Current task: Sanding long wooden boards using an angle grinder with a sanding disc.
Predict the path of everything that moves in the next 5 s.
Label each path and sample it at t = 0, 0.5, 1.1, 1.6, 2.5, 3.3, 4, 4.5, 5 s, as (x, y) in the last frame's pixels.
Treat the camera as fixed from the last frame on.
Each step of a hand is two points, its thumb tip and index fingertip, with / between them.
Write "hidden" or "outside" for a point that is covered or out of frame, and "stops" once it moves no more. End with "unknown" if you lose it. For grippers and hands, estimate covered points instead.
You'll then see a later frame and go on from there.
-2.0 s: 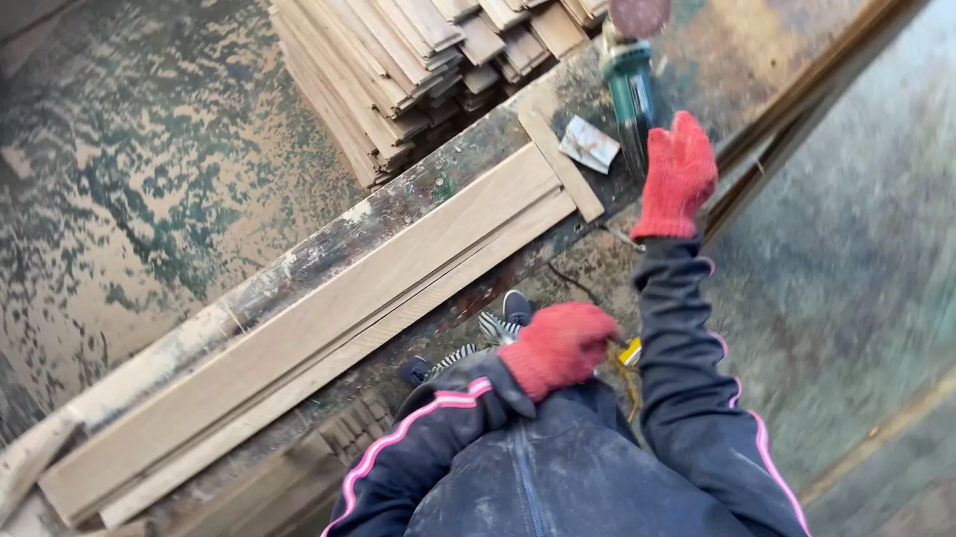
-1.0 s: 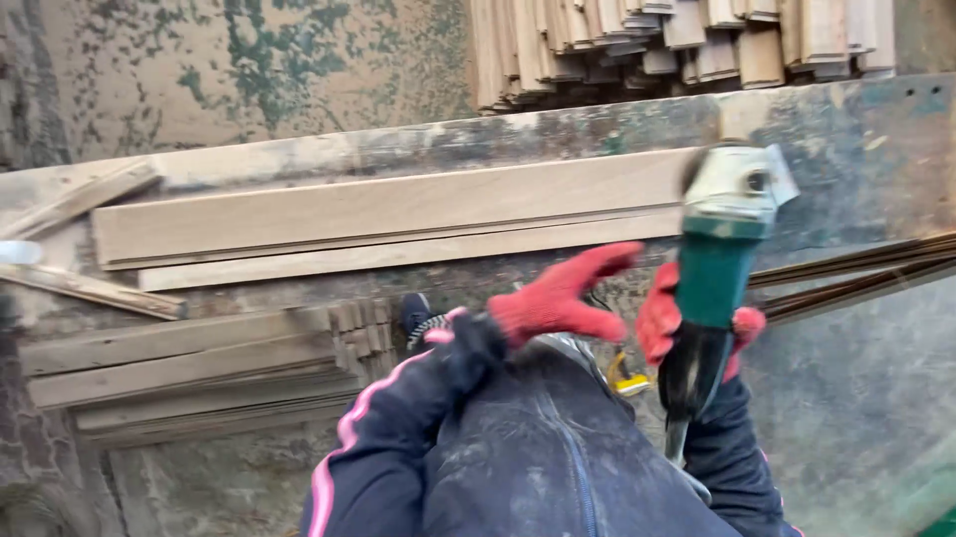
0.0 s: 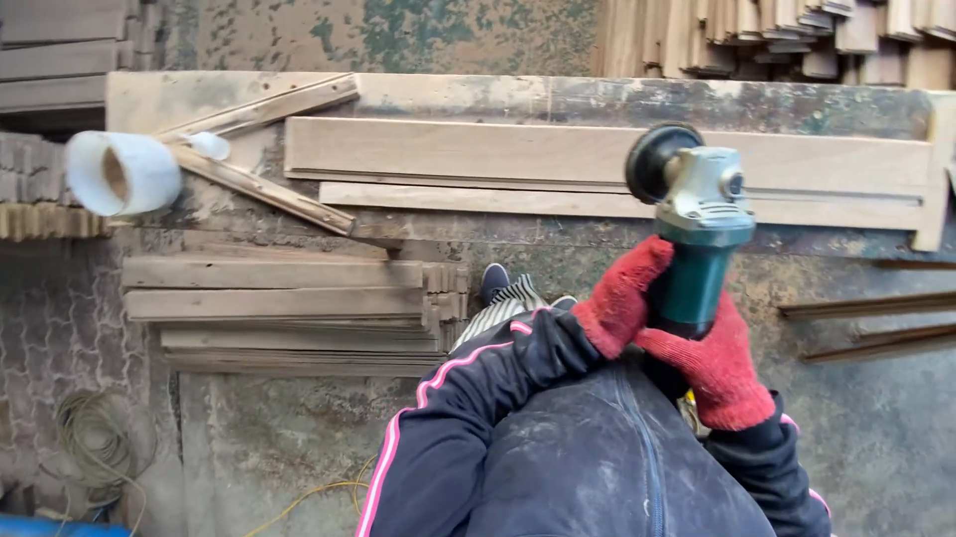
green angle grinder with sanding disc: (696, 251) (692, 264) (630, 247) (609, 197) (602, 190) (512, 173) (368, 159) (423, 165) (624, 189)
left hand: (691, 234)/(687, 228) (755, 323)/(731, 271) (678, 287)/(646, 257) (642, 255)/(614, 219) (631, 247)/(609, 213) (547, 214)/(530, 194) (408, 176)/(398, 173) (466, 190)/(452, 182) (658, 242)/(633, 214)
right hand: (627, 335)/(675, 286) (658, 357)/(681, 302) (606, 337)/(634, 316) (574, 276)/(602, 274) (547, 265)/(577, 259) (481, 261)/(513, 243) (366, 236)/(391, 216) (420, 245)/(446, 227) (566, 270)/(597, 260)

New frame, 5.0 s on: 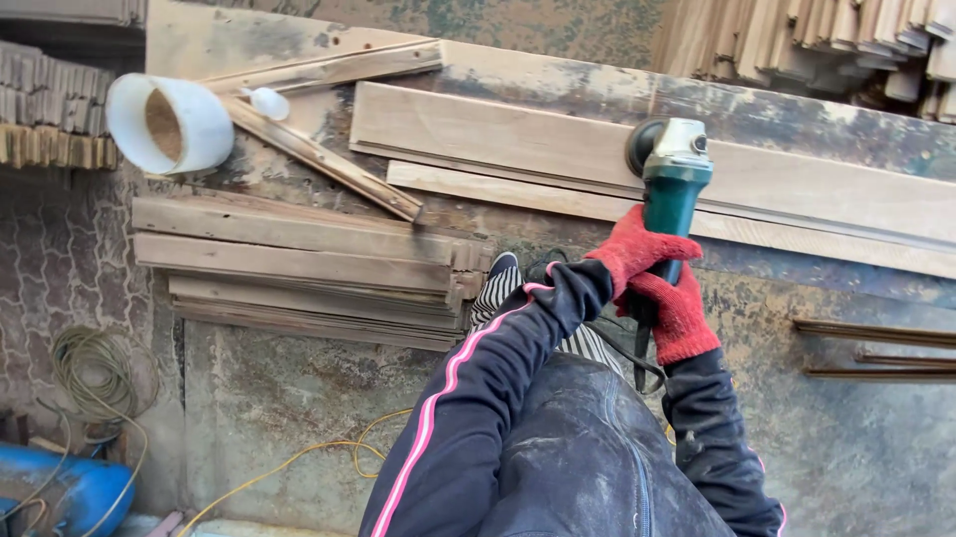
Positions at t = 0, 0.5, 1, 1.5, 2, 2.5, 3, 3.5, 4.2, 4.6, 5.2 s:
green angle grinder with sanding disc: (672, 194) (592, 168) (402, 131) (493, 144) (602, 165) (370, 148) (554, 180) (556, 166) (470, 143) (658, 196) (433, 151)
left hand: (699, 251)/(667, 217) (632, 218)/(602, 192) (452, 160)/(433, 150) (537, 182)/(515, 166) (644, 215)/(617, 186) (423, 170)/(404, 164) (592, 228)/(569, 206) (596, 212)/(570, 192) (517, 175)/(497, 165) (684, 246)/(654, 217) (483, 185)/(463, 174)
right hand: (610, 274)/(638, 264) (545, 264)/(574, 244) (404, 225)/(429, 202) (482, 239)/(502, 221) (562, 256)/(585, 241) (381, 238)/(404, 212) (532, 273)/(553, 259) (533, 261)/(551, 244) (470, 239)/(489, 222) (613, 276)/(631, 269) (434, 246)/(457, 229)

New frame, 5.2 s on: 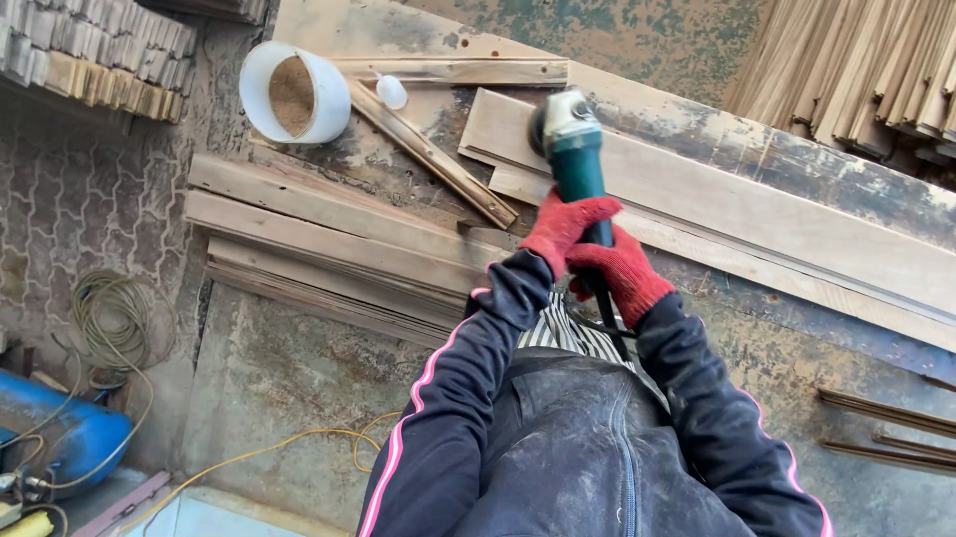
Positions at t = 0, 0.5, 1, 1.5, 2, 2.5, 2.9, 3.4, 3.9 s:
green angle grinder with sanding disc: (575, 163) (540, 161) (777, 254) (748, 240) (551, 176) (519, 172) (741, 247) (747, 240) (555, 169)
left hand: (615, 205)/(586, 190) (581, 199)/(552, 187) (800, 313)/(761, 278) (772, 294)/(733, 261) (587, 213)/(563, 198) (561, 210)/(535, 196) (768, 304)/(729, 268) (771, 297)/(736, 264) (594, 208)/(570, 193)
right hand: (565, 254)/(582, 243) (538, 252)/(555, 242) (730, 331)/(741, 327) (708, 320)/(719, 315) (540, 267)/(561, 257) (516, 262)/(535, 251) (685, 325)/(701, 319) (693, 319)/(709, 313) (540, 260)/(560, 249)

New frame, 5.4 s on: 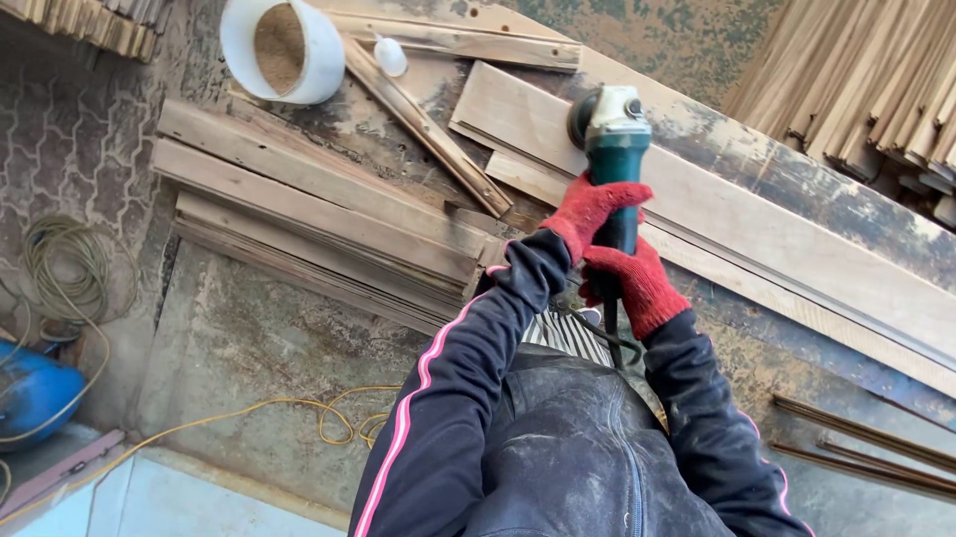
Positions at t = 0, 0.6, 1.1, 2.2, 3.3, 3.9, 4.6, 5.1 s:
green angle grinder with sanding disc: (615, 161) (510, 129) (765, 266) (490, 142) (568, 161) (508, 147) (490, 149) (604, 202)
left hand: (645, 194)/(625, 181) (545, 149)/(530, 146) (785, 306)/(757, 277) (530, 162)/(512, 155) (601, 192)/(580, 179) (544, 167)/(530, 159) (528, 172)/(510, 163) (637, 239)/(619, 224)
right hand: (584, 255)/(600, 250) (510, 226)/(529, 216) (702, 337)/(710, 333) (484, 233)/(506, 225) (544, 250)/(563, 247) (500, 240)/(521, 231) (483, 245)/(505, 236) (574, 293)/(591, 288)

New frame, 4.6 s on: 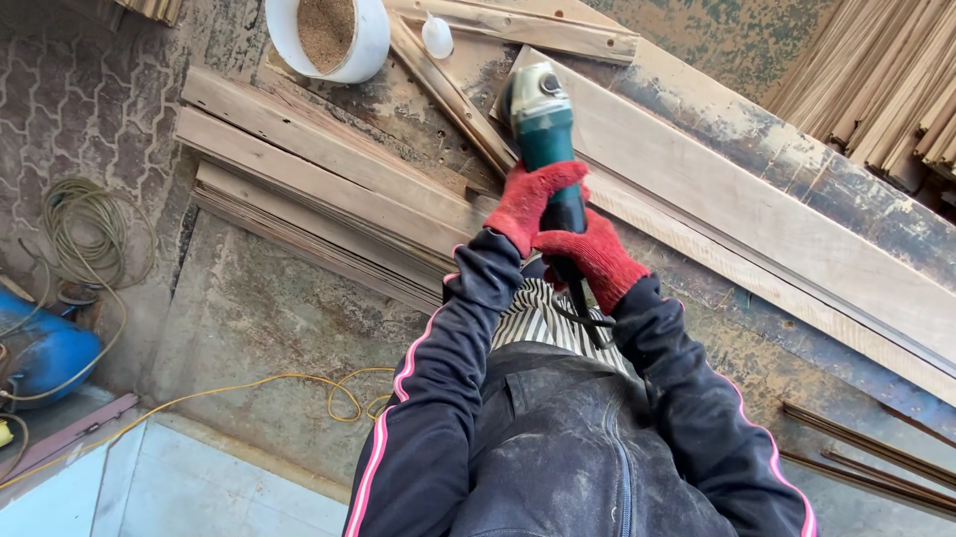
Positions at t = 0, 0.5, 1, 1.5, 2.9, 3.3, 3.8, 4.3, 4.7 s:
green angle grinder with sanding disc: (545, 140) (659, 204) (825, 323) (778, 284) (882, 338) (771, 272) (902, 352) (855, 332) (768, 293)
left hand: (582, 167)/(562, 156) (692, 245)/(671, 227) (830, 369)/(808, 334) (799, 320)/(763, 292) (883, 383)/(849, 344) (797, 317)/(765, 293) (909, 404)/(870, 363) (871, 383)/(837, 346) (793, 336)/(754, 307)
right hand: (532, 241)/(553, 232) (620, 297)/(636, 293) (752, 374)/(754, 377) (739, 360)/(745, 352) (821, 383)/(819, 378) (737, 349)/(739, 336) (851, 396)/(847, 393) (794, 386)/(790, 377) (745, 374)/(744, 360)

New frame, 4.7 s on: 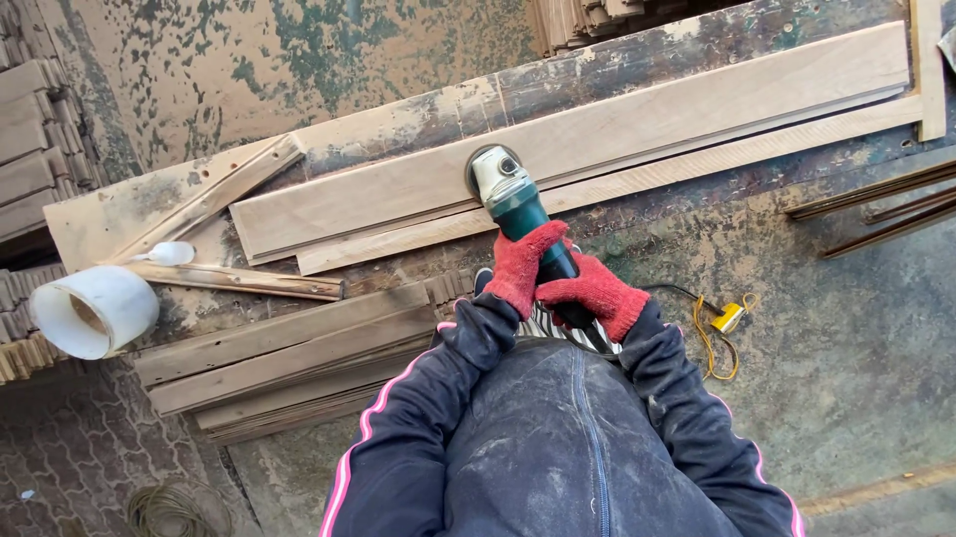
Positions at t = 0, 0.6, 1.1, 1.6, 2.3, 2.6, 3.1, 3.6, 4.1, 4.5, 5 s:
green angle grinder with sanding disc: (518, 212) (637, 173) (482, 203) (618, 172) (349, 238) (361, 238) (464, 231) (469, 224) (442, 215) (246, 249) (313, 234)
left hand: (569, 226)/(542, 219) (687, 208)/(647, 185) (527, 210)/(510, 207) (663, 202)/(629, 182) (389, 241)/(383, 237) (407, 240)/(400, 233) (504, 258)/(494, 231) (507, 247)/(492, 226) (482, 233)/(469, 215) (294, 239)/(297, 235) (356, 234)/(359, 223)
right hand: (539, 296)/(548, 278) (608, 261)/(619, 249) (506, 289)/(518, 268) (597, 260)/(605, 249) (366, 317)/(386, 299) (371, 321)/(389, 307) (458, 316)/(468, 305) (471, 311)/(484, 298) (446, 303)/(460, 291) (253, 327)/(279, 311) (317, 324)/(338, 303)

